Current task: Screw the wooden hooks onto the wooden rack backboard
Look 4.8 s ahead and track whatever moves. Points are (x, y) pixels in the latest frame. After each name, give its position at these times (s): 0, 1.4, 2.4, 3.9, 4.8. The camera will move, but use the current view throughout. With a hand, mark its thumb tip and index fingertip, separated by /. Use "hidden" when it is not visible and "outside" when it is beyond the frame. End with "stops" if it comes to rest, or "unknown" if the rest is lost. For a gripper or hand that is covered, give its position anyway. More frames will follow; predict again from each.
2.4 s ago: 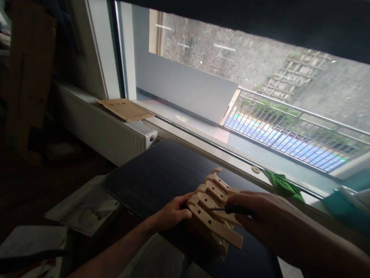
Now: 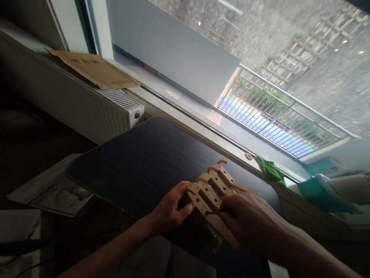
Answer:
black-handled screwdriver: (221, 212) (214, 209) (218, 210) (222, 211) (216, 210)
left hand: (193, 204)/(198, 191) (192, 204)/(197, 194) (193, 203)/(197, 193) (194, 202)/(197, 190) (193, 220)/(207, 215)
right hand: (223, 211)/(228, 221) (220, 207)/(227, 215) (225, 208)/(229, 217) (225, 216)/(223, 213) (230, 216)/(224, 216)

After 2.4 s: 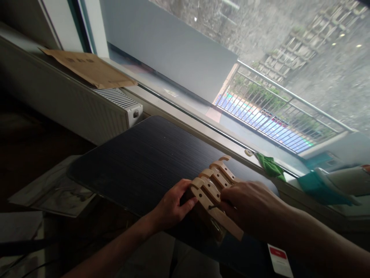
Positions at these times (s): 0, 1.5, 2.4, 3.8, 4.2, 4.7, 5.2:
left hand: (195, 199)/(199, 189) (196, 197)/(199, 186) (196, 215)/(209, 210) stops
right hand: (227, 202)/(231, 211) (228, 210)/(225, 207) (233, 210)/(227, 210) (231, 205)/(231, 205) (227, 203)/(230, 209) (234, 209)/(229, 206) (231, 204)/(241, 220)

